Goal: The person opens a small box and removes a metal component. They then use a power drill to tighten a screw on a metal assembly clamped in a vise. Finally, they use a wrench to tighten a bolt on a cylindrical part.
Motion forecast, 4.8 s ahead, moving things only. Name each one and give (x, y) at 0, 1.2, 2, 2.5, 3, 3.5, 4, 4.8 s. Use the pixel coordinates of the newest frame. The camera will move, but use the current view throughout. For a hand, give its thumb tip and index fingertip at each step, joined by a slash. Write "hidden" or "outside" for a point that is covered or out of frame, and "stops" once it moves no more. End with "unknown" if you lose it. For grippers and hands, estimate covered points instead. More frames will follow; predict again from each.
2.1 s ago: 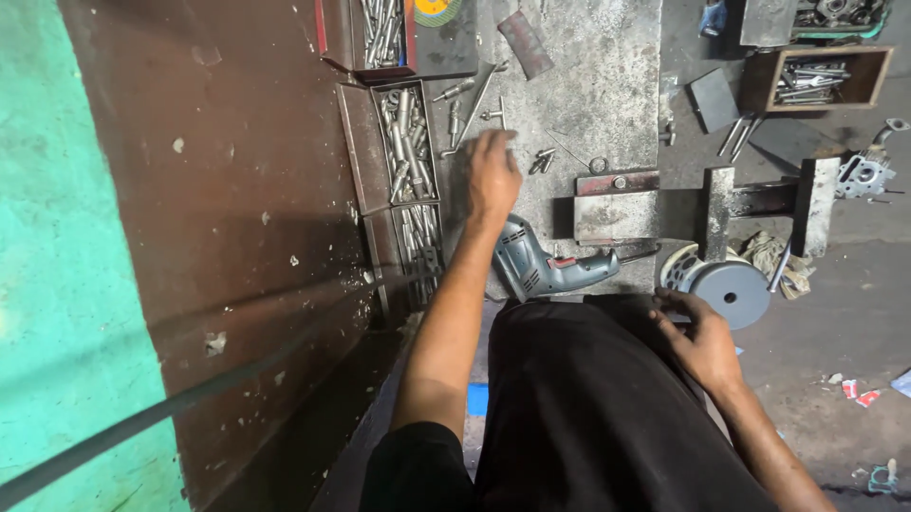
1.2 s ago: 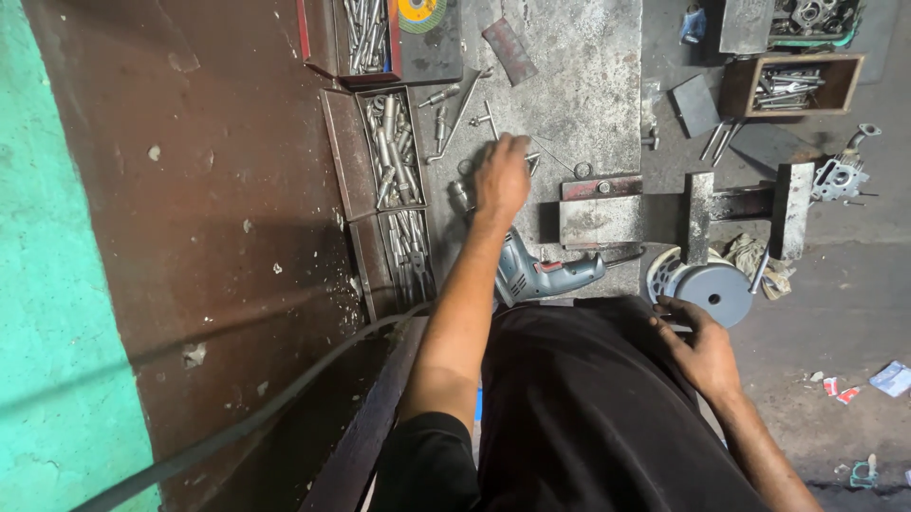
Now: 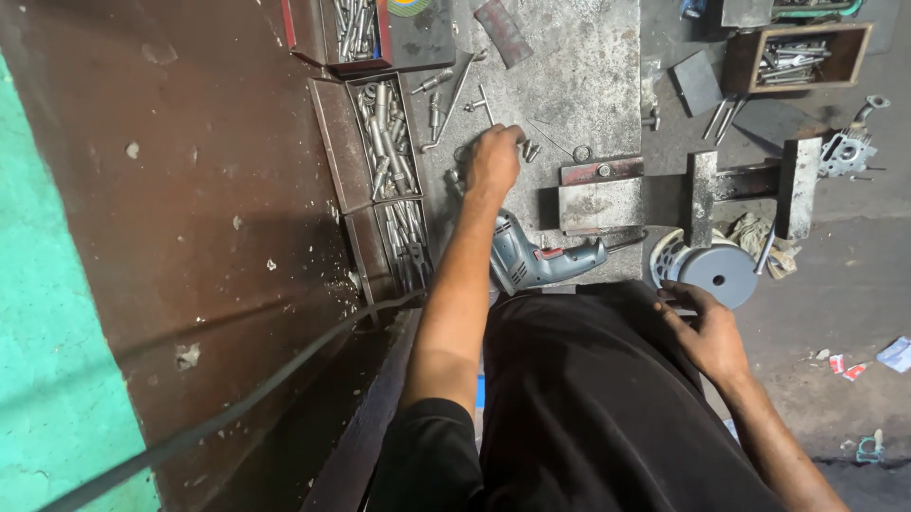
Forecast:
left hand: (509, 145)/(519, 134) (541, 163)/(550, 154) (532, 144)/(541, 136) (531, 162)/(556, 151) (534, 158)/(554, 151) (534, 159)/(553, 154) (536, 157)/(556, 153) (528, 153)/(551, 150)

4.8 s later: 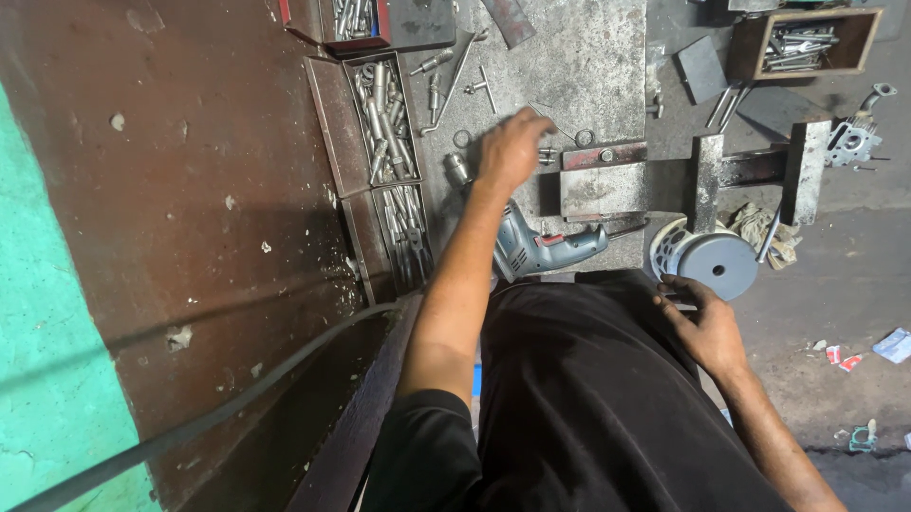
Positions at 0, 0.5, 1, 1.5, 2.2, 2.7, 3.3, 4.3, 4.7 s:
grey-blue power drill: (518, 245) (518, 245) (518, 245) (485, 216) (504, 231) (502, 240) (506, 242) (523, 237) (518, 239)
slim metal sleeve: hidden hidden hidden (427, 204) (445, 222) (455, 219) (490, 231) stops
left hand: (528, 138)/(551, 134) (540, 142)/(558, 136) (480, 150)/(475, 133) (416, 210)/(422, 201) (443, 218)/(455, 210) (430, 225)/(439, 221) (494, 233)/(485, 222) (507, 224)/(507, 221) (506, 227)/(503, 225)
right hand: (658, 302)/(666, 282) (658, 299)/(666, 280) (533, 243)/(538, 212) (460, 207)/(483, 194) (491, 247)/(507, 198) (491, 251)/(504, 212) (493, 244)/(509, 207) (563, 245)/(580, 234) (559, 235)/(575, 224)

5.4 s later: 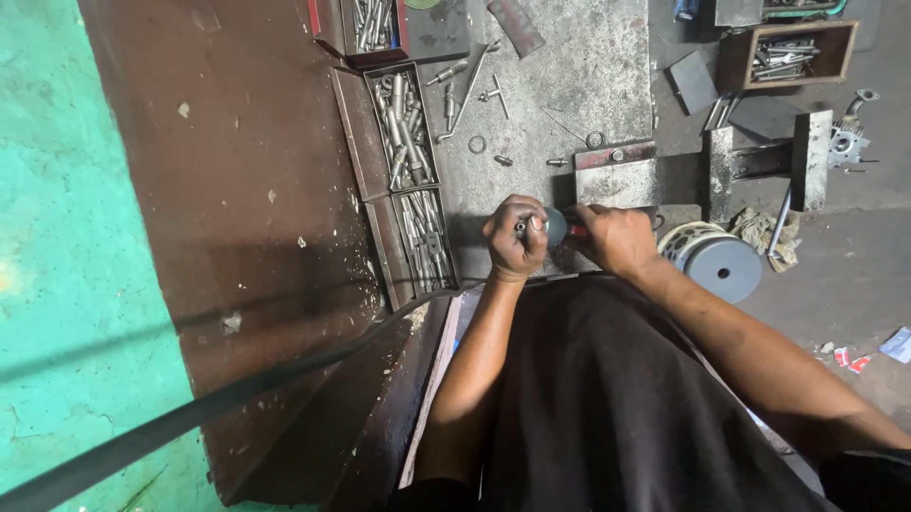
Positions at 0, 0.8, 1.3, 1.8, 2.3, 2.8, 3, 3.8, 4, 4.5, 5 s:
grey-blue power drill: (551, 228) (555, 234) (558, 245) (550, 248) (546, 249) (547, 250) (547, 250) (532, 250) (508, 253) (507, 250) (521, 222)
slim metal sleeve: (521, 226) (522, 235) (531, 226) (543, 229) (542, 234) (544, 234) (543, 235) (516, 247) (475, 262) (491, 259) (523, 204)
short metal sleeve: (503, 161) (503, 161) (503, 161) (503, 161) (503, 161) (503, 161) (503, 161) (503, 161) (503, 161) (514, 151) (509, 101)
left hand: (538, 214)/(534, 214) (539, 219)/(536, 221) (545, 212)/(542, 213) (570, 218)/(554, 218) (566, 219)/(548, 227) (564, 217)/(547, 226) (566, 219)/(548, 228) (545, 235)/(527, 226) (513, 243)/(492, 235) (517, 242)/(495, 234) (535, 205)/(513, 188)
right hand: (568, 246)/(576, 214) (587, 223)/(589, 209) (586, 230)/(594, 208) (581, 275)/(600, 267) (570, 276)/(596, 269) (567, 273)/(592, 269) (567, 275)/(581, 267) (583, 272)/(598, 255) (567, 192)/(567, 182) (526, 152)/(527, 140) (520, 123)/(524, 104)

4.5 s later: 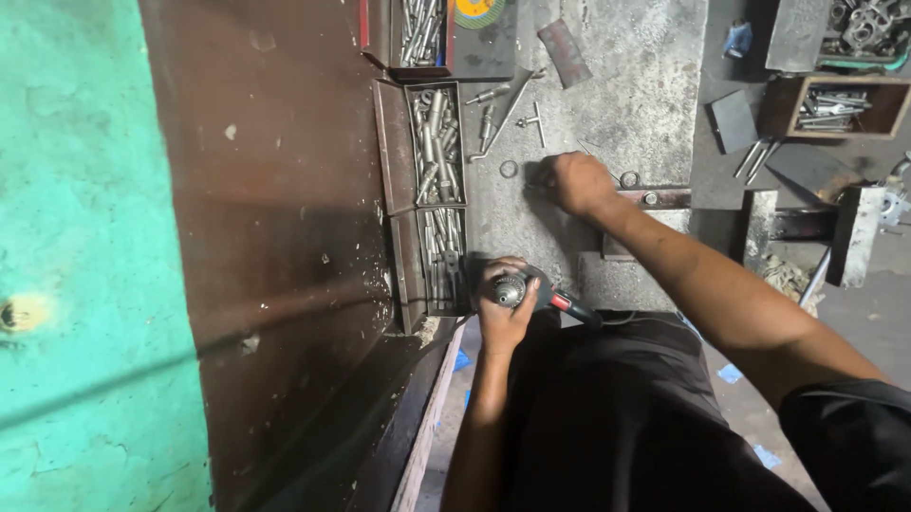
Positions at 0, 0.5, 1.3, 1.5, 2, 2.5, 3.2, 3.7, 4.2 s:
grey-blue power drill: (524, 287) (542, 261) (553, 164) (558, 150) (569, 163) stops
slim metal sleeve: (507, 292) (546, 241) (662, 106) (670, 98) stops
short metal sleeve: (542, 182) (545, 133) (550, 50) stops
left hand: (535, 280)/(515, 271) (558, 245)/(539, 226) (621, 137)/(616, 113) (637, 112)/(620, 99) (550, 118)/(535, 116) (514, 93)/(497, 96) (516, 176)/(501, 170) (642, 298)/(632, 280) (892, 335)/(904, 325)
right hand: (554, 185)/(556, 173) (552, 155)/(558, 137) (789, 158)/(793, 160) (770, 228)/(774, 215) (874, 203)/(876, 189) outside outside (805, 481)/(805, 477) (857, 447)/(852, 445)

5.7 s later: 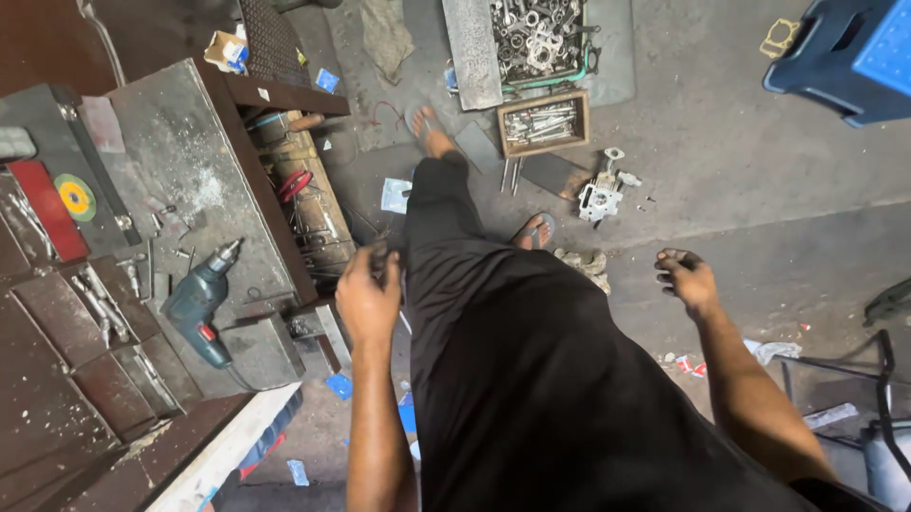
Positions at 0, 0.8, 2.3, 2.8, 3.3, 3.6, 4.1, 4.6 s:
left hand: (396, 251)/(384, 244) outside outside outside outside outside outside outside
right hand: (660, 257)/(663, 255) outside outside unknown

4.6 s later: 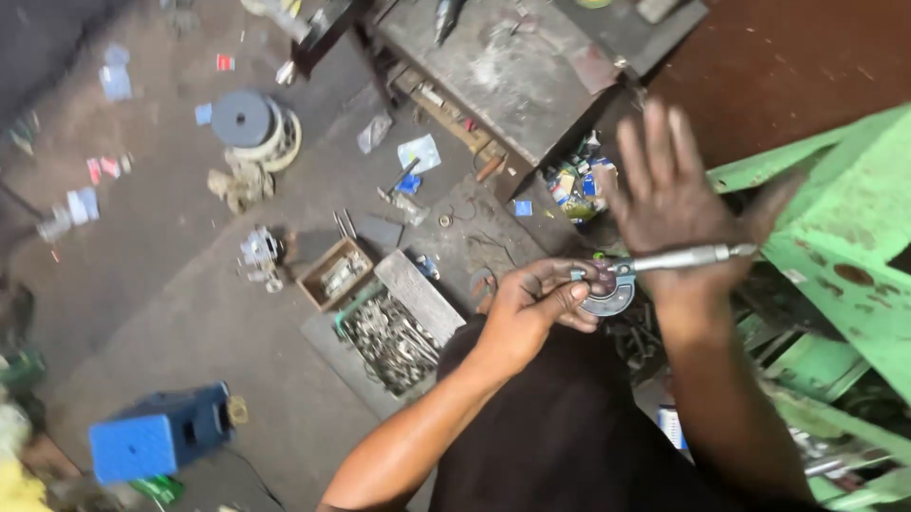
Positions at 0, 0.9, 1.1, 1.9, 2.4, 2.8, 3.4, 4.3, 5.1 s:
micrometer with blue frame: (633, 270) (449, 73) (353, 32) outside outside outside outside outside outside
left hand: (574, 279)/(586, 262) (400, 112)/(407, 98) (364, 85)/(370, 74) outside outside outside outside outside outside
right hand: (802, 176)/(676, 133) outside outside outside outside outside outside outside outside

